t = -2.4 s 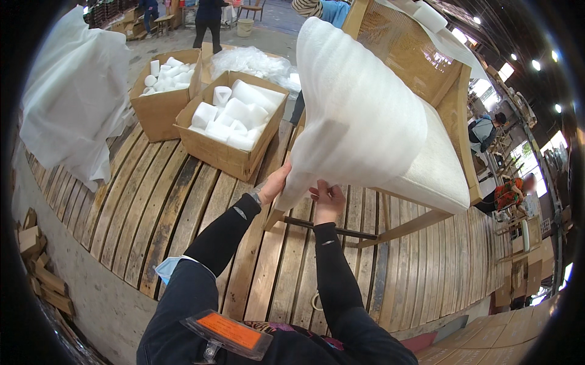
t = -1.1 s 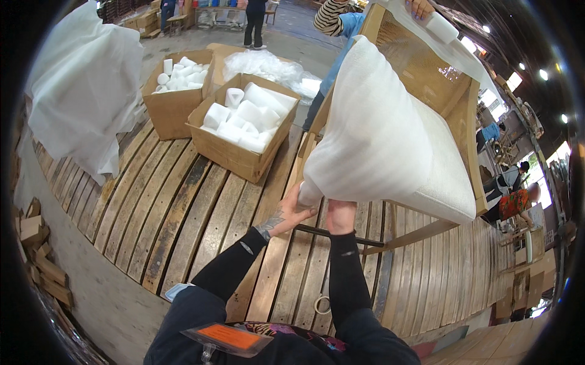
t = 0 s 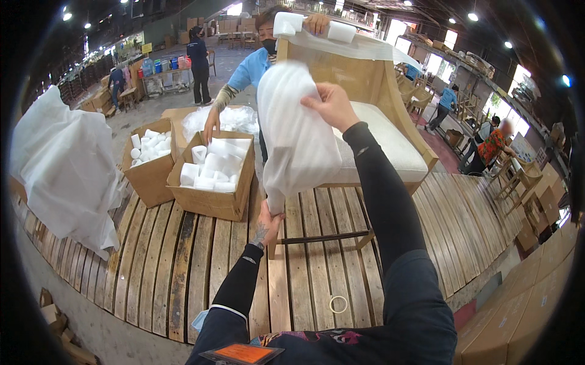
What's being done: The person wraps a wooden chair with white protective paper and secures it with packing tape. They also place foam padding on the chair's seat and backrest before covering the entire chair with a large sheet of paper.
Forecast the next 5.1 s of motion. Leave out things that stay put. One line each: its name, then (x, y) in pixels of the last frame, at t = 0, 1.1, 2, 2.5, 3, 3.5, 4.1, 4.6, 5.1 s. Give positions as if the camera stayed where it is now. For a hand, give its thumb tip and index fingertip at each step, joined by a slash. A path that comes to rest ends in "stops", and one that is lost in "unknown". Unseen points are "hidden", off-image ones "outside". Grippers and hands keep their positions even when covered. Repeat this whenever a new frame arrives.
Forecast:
white foam wrapping sheet: (294, 132) (293, 166) (297, 146) (288, 152) (273, 156) (274, 156) (289, 158) stops
roll of masking tape: (338, 304) (339, 299) (314, 232) (273, 239) (267, 232) (270, 234) (260, 239) (273, 243) (301, 242)
left hand: (282, 215)/(270, 199) (269, 209)/(260, 203) (281, 214)/(268, 201) (285, 214)/(273, 199) (267, 214)/(276, 204) (274, 211)/(278, 207) (268, 206)/(271, 206) (284, 206)/(286, 207) (284, 214)/(285, 213)
right hand: (301, 104)/(305, 101) (330, 303)/(334, 302) (328, 226)/(327, 228) (273, 217)/(274, 211) (274, 214)/(279, 205) (275, 214)/(283, 207) (271, 242)/(274, 231) (282, 251)/(283, 238) (309, 250)/(313, 238)

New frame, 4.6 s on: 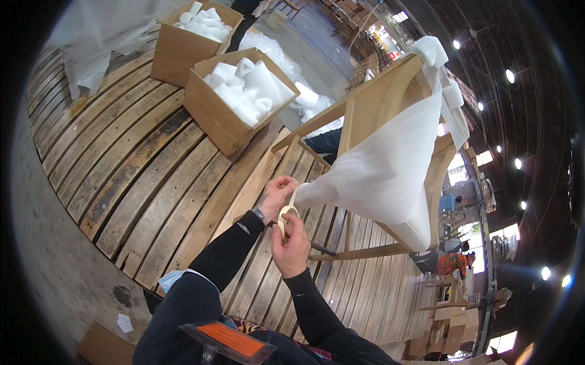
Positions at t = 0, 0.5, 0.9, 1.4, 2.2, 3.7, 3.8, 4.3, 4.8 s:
white foam wrapping sheet: (388, 167) (388, 167) (386, 174) (379, 168) (384, 172) (382, 163) (382, 163) (382, 163) (377, 160)
roll of masking tape: (288, 223) (305, 236) (317, 233) (291, 178) (279, 191) (290, 176) (287, 179) (271, 184) hidden
left hand: (296, 183)/(296, 185) (292, 190)/(292, 189) (294, 194)/(293, 191) (294, 195)/(296, 191) (294, 205)/(292, 198) (273, 181)/(278, 173) (266, 188)/(271, 179) (275, 200)/(268, 188) (280, 194)/(275, 188)
right hand: (274, 228)/(284, 217) (295, 244)/(306, 235) (311, 231)/(315, 227) (301, 196)/(299, 190) (294, 209)/(306, 202) (282, 159)/(275, 155) (284, 163)/(279, 155) (292, 214)/(319, 203) (289, 196)/(314, 190)

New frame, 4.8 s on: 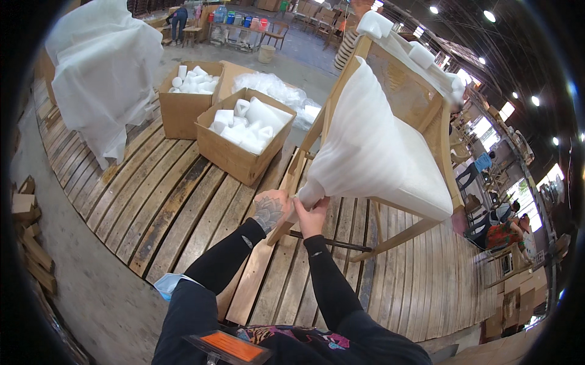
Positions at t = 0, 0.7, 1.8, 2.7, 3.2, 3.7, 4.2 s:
white foam wrapping sheet: (355, 141) (353, 139) (359, 171) (379, 177) (379, 177) (350, 166) (346, 137)
roll of masking tape: hidden hidden (273, 282) (358, 319) stops
left hand: (289, 201)/(284, 197) (293, 199)/(287, 201) (272, 272)/(271, 273) (327, 305)/(327, 301) (302, 171)/(288, 148) (370, 74)/(364, 83) (341, 71)/(333, 83)
right hand: (296, 200)/(320, 189) (296, 208)/(291, 194) (277, 236)/(275, 216) (341, 321)/(343, 321) (384, 302)/(384, 301) (387, 138)/(393, 136) (390, 105)/(399, 98)

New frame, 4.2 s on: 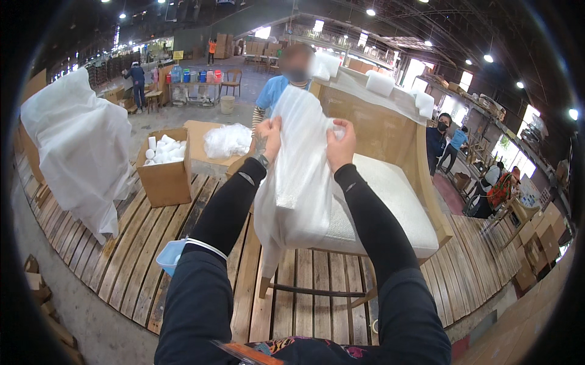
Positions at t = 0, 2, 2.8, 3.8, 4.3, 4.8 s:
white foam wrapping sheet: (297, 173) (290, 209) (290, 215) (299, 217) (257, 203) hidden
left hand: (279, 117)/(277, 129) (282, 153)/(285, 146) (306, 192)/(303, 185) (304, 177)/(304, 157) (290, 168)/(295, 156) unknown
right hand: (328, 132)/(334, 123) (291, 175)/(296, 160) (320, 190)/(300, 179) (302, 183)/(298, 179) (399, 328)/(384, 301) outside

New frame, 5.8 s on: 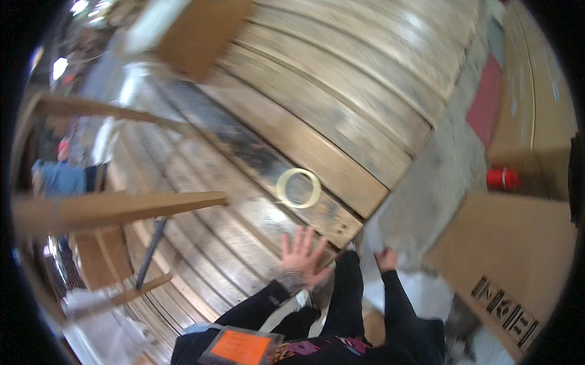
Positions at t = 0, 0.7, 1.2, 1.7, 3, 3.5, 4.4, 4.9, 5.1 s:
white foam wrapping sheet: (402, 287) outside (295, 350) (148, 316) hidden hidden hidden (22, 185) (27, 167)
left hand: (328, 271)/(321, 238) outside outside/(211, 345) (131, 354)/(126, 342) unknown

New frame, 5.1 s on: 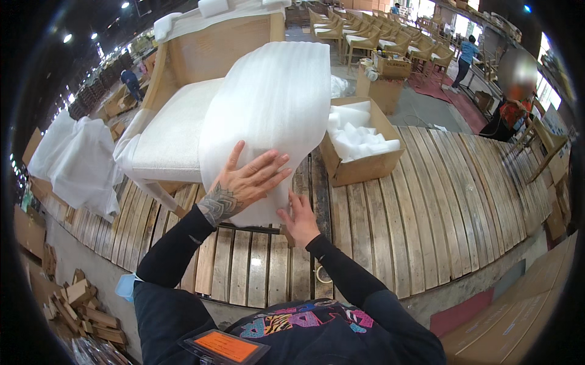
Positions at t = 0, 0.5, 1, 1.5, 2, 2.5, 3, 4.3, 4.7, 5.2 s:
roll of masking tape: (324, 274) (324, 274) (324, 274) (324, 274) (324, 274) (324, 274) (324, 274) (320, 266) (315, 252) (279, 247)
white foam wrapping sheet: (267, 128) (261, 126) (276, 132) (269, 140) (246, 160) (197, 171) (197, 179) (221, 195) (202, 175) (196, 175)
left hand: (266, 196)/(288, 171) (248, 185)/(264, 172) (258, 203)/(257, 199) (281, 186)/(279, 181) (280, 184)/(277, 176) (257, 210)/(259, 196) (276, 218)/(274, 197) (270, 215)/(277, 195) stops
right hand: (281, 212)/(291, 192) (283, 204)/(284, 181) (295, 202)/(290, 187) (297, 192)/(295, 183) (288, 196)/(288, 186) (282, 192)/(283, 196) (276, 222)/(280, 203) (326, 268)/(326, 263) (314, 251)/(322, 250) (285, 245)/(285, 243)

